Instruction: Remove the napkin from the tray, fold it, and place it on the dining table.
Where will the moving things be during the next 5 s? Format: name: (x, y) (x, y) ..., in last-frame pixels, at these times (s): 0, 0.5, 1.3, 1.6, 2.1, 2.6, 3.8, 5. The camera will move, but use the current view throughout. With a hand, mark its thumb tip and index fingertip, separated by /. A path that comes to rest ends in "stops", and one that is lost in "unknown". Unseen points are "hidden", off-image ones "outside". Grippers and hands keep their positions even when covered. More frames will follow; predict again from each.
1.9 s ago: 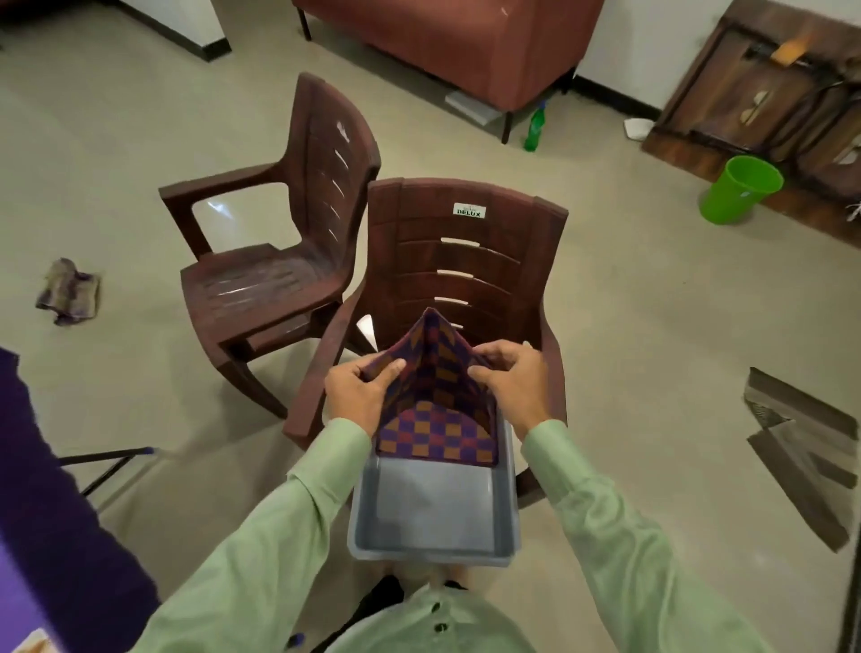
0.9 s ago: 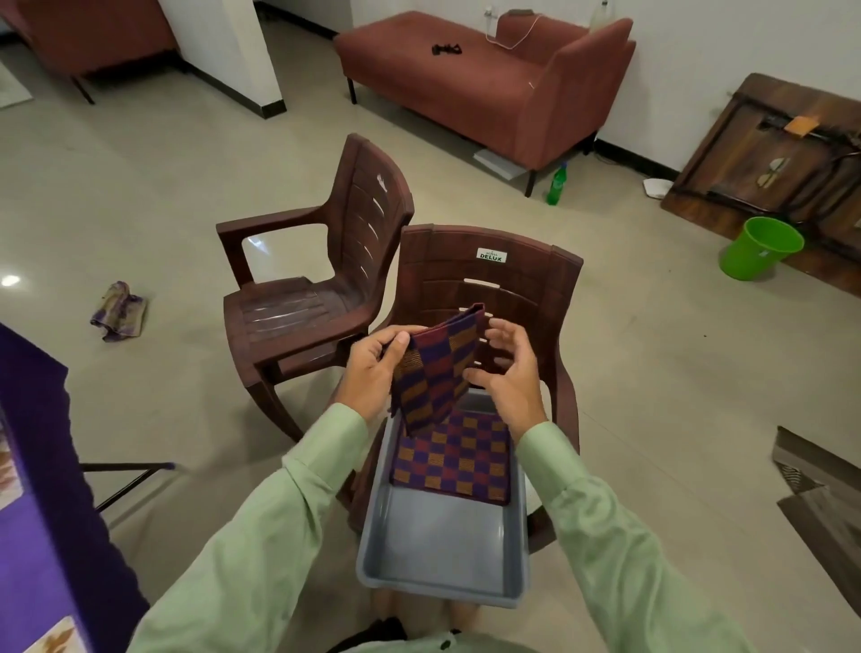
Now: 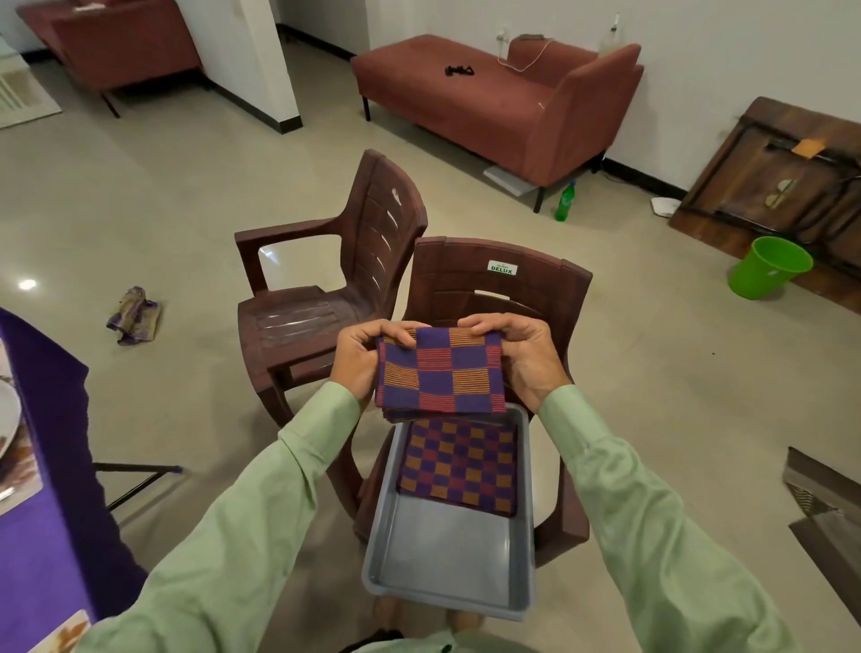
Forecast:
purple and orange checkered napkin: (441, 372) (426, 379) (339, 426) (216, 460) (3, 484) outside outside outside
left hand: (405, 342)/(415, 344) (374, 377)/(392, 346) (338, 425)/(326, 414) (206, 451)/(212, 444) outside/(10, 482) outside outside outside
right hand: (484, 338)/(472, 329) (452, 379)/(455, 348) (358, 399)/(350, 392) (250, 420)/(238, 418) (49, 435)/(45, 440) outside outside outside

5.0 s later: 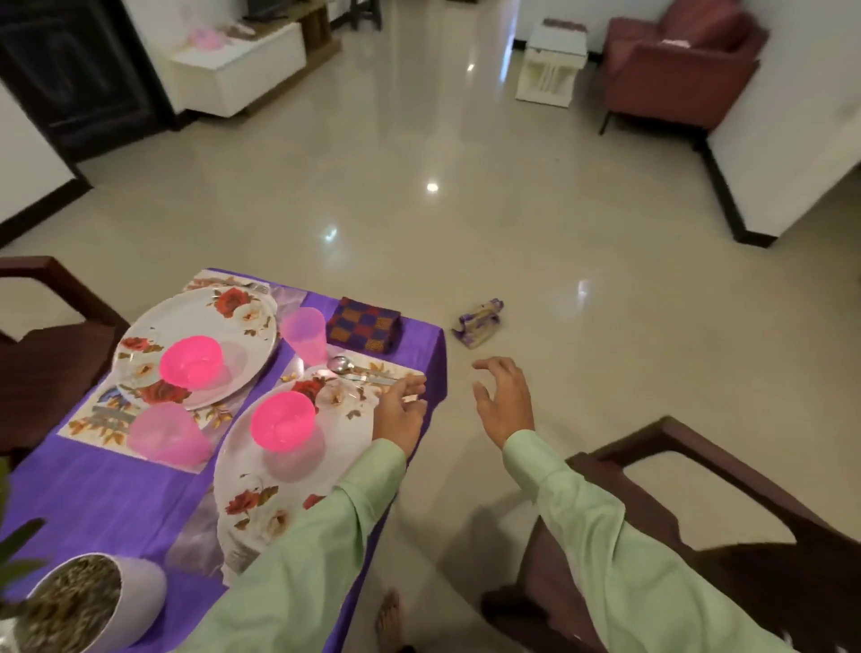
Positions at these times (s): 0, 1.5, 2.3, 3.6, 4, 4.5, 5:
left hand: (420, 409)/(426, 384) outside outside outside unknown
right hand: (480, 387)/(474, 368) outside outside unknown

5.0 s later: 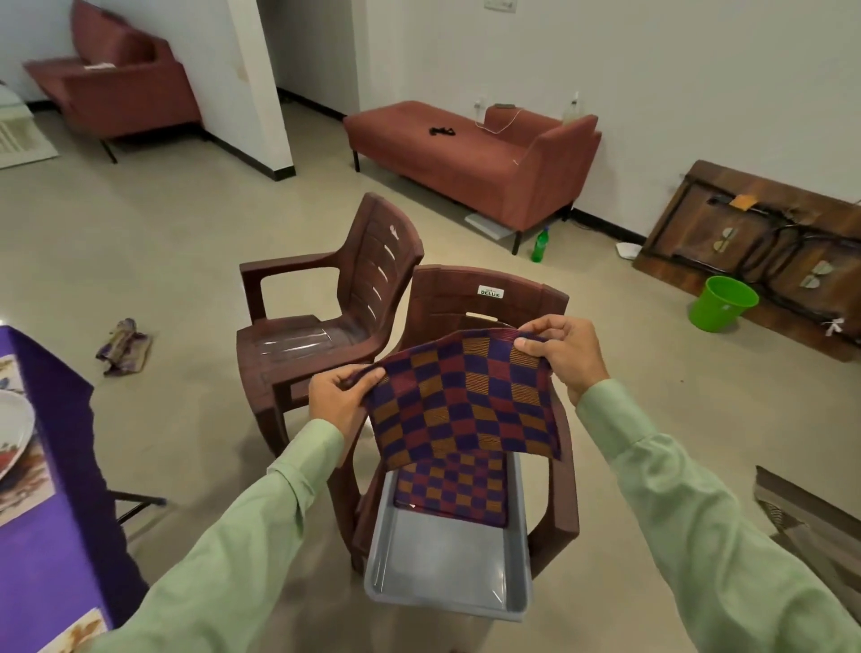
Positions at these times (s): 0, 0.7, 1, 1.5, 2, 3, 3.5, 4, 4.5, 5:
purple and orange checkered napkin: (461, 400) (410, 389) (409, 386) (407, 383) (405, 377) (382, 357) (386, 384) (383, 390) (386, 389) (390, 392)
left hand: (382, 374)/(384, 371) (421, 367)/(408, 352) (387, 353)/(394, 347) (384, 378)/(376, 353) (356, 354)/(367, 353) (325, 334)/(324, 318) (375, 335)/(378, 318) (375, 347)/(369, 321) (374, 348)/(371, 338) (368, 353)/(361, 342)
right hand: (516, 339)/(522, 334) (419, 389)/(414, 354) (439, 381)/(436, 347) (427, 364)/(423, 344) (466, 339)/(445, 321) (411, 362)/(407, 339) (398, 358)/(400, 348) (419, 358)/(409, 333) (411, 345)/(405, 330) (407, 345)/(401, 332)

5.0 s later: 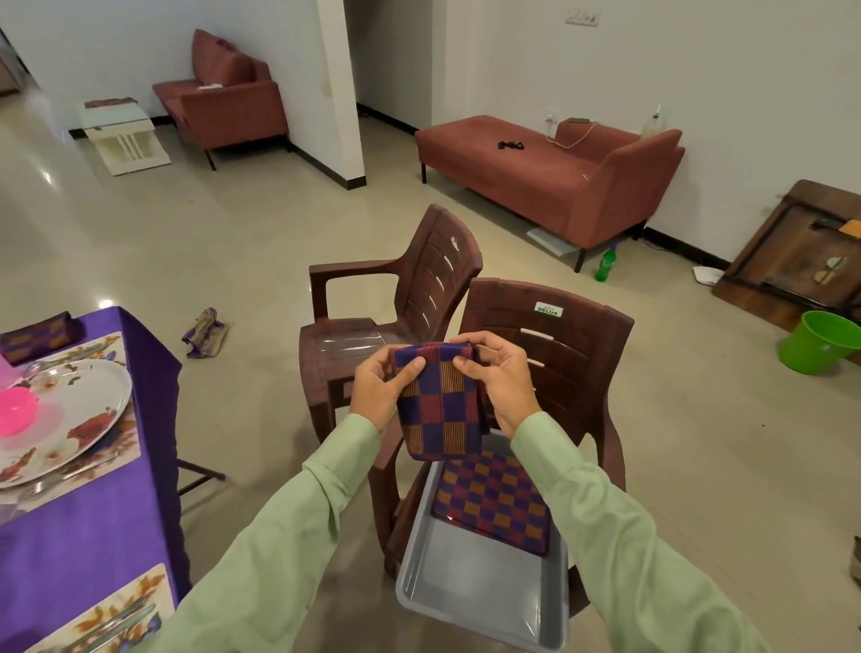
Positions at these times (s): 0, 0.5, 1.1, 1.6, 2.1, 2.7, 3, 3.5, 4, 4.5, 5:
purple and orange checkered napkin: (439, 401) (422, 395) (314, 442) (105, 558) (23, 597) (16, 592) (16, 606) stops
left hand: (421, 360)/(415, 349) (388, 360)/(393, 358) (305, 461)/(292, 463) (75, 584)/(67, 595) outside (46, 603)/outside (54, 598)/(10, 623) (32, 608)/outside (138, 560)/(126, 537) (405, 475)/(404, 449) (478, 475)/(479, 457)
right hand: (459, 356)/(455, 343) (442, 355)/(441, 352) (340, 419)/(335, 423) (126, 520)/(124, 520) (44, 554)/(27, 566) (49, 544)/(13, 561) (47, 565)/(5, 573) (34, 557)/(3, 544) (189, 498)/(169, 473) (480, 460)/(473, 441) (539, 488)/(540, 471)

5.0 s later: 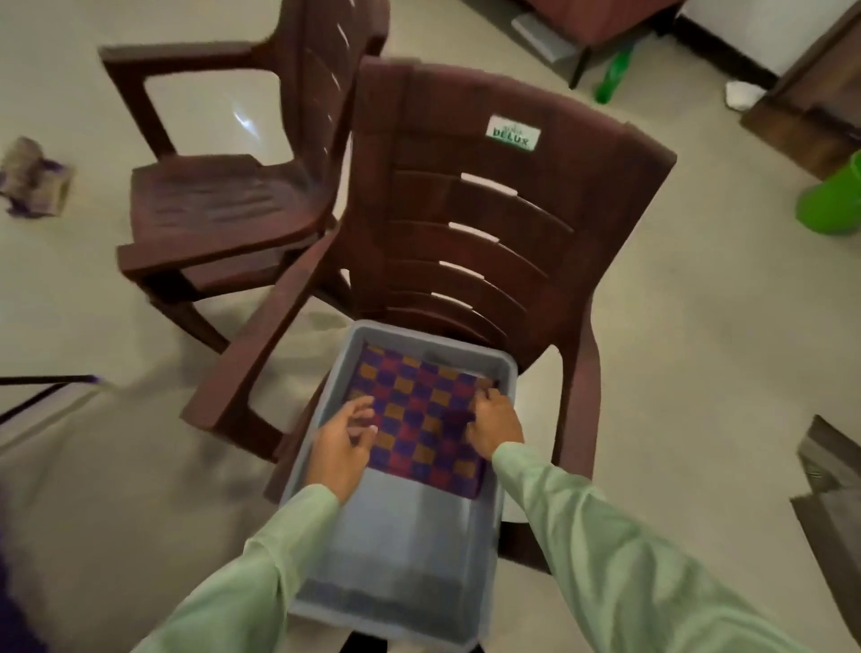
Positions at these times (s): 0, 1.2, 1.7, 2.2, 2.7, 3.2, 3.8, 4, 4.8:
purple and orange checkered napkin: (418, 419) (469, 412) (402, 456) outside hidden hidden hidden hidden hidden
left hand: (369, 431)/(373, 403) (358, 381)/(375, 322) (277, 365)/(252, 339) (50, 469)/(216, 382) unknown
right hand: (472, 428)/(477, 399) (466, 368)/(441, 367) (546, 314)/(574, 291) (114, 514)/(75, 329) (305, 467)/(334, 194) unknown

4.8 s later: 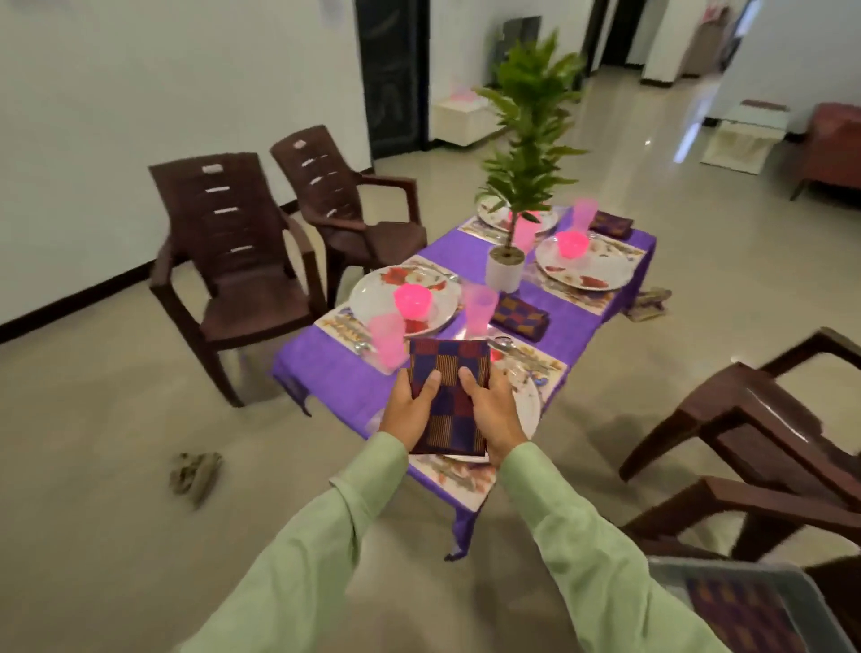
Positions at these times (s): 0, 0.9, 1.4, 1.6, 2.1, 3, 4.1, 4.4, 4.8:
purple and orange checkered napkin: (448, 394) (262, 238) (245, 194) (263, 182) (360, 180) (474, 234) (489, 255) stops
left hand: (436, 373)/(432, 370) (237, 219)/(240, 222) (223, 190)/(224, 186) (244, 177)/(245, 171) (342, 166)/(347, 164) (458, 207)/(482, 215) (460, 230)/(472, 228) (414, 234)/(419, 228) (326, 275)/(330, 273)
right hand: (463, 371)/(457, 362) (268, 221)/(269, 215) (245, 178)/(249, 174) (255, 169)/(266, 162) (359, 172)/(365, 166) (461, 231)/(473, 232) (449, 242)/(462, 239) (404, 248)/(415, 239) (280, 296)/(288, 292)

